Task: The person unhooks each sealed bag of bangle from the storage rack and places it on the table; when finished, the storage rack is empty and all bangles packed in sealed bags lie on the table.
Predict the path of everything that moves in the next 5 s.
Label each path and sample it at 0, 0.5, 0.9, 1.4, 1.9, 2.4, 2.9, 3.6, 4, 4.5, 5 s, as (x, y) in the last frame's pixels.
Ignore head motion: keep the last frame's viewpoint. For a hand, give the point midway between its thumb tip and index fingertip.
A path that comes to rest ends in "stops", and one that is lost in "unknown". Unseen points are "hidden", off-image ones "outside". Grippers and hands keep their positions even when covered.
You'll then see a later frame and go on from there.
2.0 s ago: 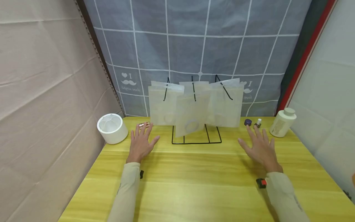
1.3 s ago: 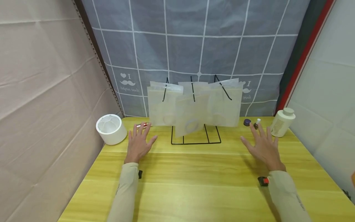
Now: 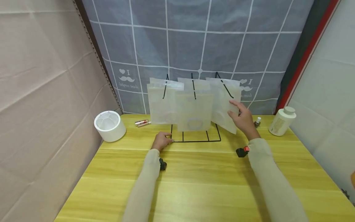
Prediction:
sealed bag with pale pink bangle: (225, 109) (227, 111) (232, 119) (257, 132) (293, 154) (297, 174) (298, 173) (298, 173) (301, 174) (306, 176) (306, 176)
sealed bag with dark gray bangle: (229, 83) (229, 83) (229, 83) (229, 83) (229, 83) (229, 83) (229, 83) (229, 83) (229, 83) (229, 83) (223, 101)
right hand: (230, 105) (233, 108) (243, 116) (271, 129) (307, 146) (305, 166) stops

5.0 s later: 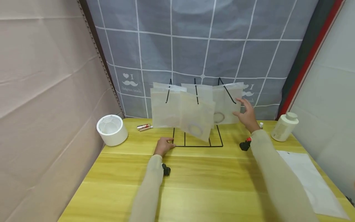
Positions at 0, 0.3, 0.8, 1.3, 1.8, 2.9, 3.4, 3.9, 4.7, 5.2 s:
sealed bag with dark gray bangle: (226, 104) (224, 107) (225, 108) (228, 115) (234, 123) (268, 179) (267, 175) (267, 175) (267, 177) (267, 170)
right hand: (236, 105) (232, 105) (229, 105) (236, 112) (244, 121) (274, 166) (269, 166) (269, 167) (266, 161) (216, 132)

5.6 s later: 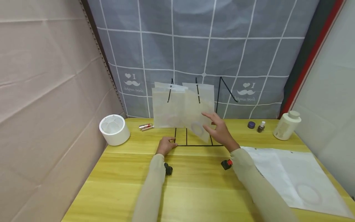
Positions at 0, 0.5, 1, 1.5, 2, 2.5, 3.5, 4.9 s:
sealed bag with blue-gray bangle: (198, 116) (198, 116) (200, 120) (202, 123) (203, 126) (210, 133) (228, 174) (229, 175)
right hand: (203, 120) (203, 117) (205, 117) (208, 121) (210, 122) (218, 130) (232, 164) (220, 123)

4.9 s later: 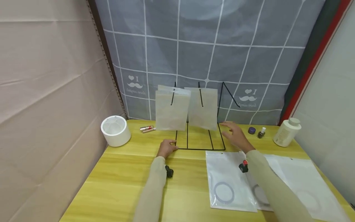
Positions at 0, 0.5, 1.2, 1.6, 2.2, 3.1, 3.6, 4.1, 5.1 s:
sealed bag with mauve bangle: (202, 108) (201, 109) (204, 114) (203, 119) (206, 126) (201, 176) (191, 175) stops
right hand: (221, 128) (207, 111) (207, 111) (207, 119) (214, 126) (207, 165) (199, 167) (215, 149) (224, 146)

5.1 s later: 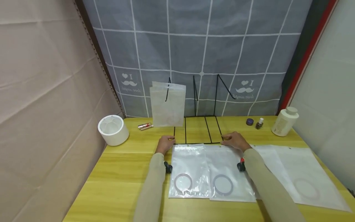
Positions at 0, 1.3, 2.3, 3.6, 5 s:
sealed bag with pink bangle: (168, 107) (168, 110) (166, 117) (156, 173) (161, 172)
left hand: (175, 139) (158, 105) (156, 112) (145, 161) (149, 150)

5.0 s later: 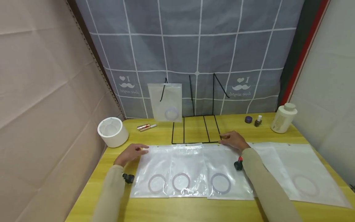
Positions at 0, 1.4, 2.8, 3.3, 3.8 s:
sealed bag with purple bangle: (166, 102) (162, 110) (127, 163) (124, 171) (123, 171)
left hand: (147, 150) (157, 103) (121, 151) (118, 162) (117, 163)

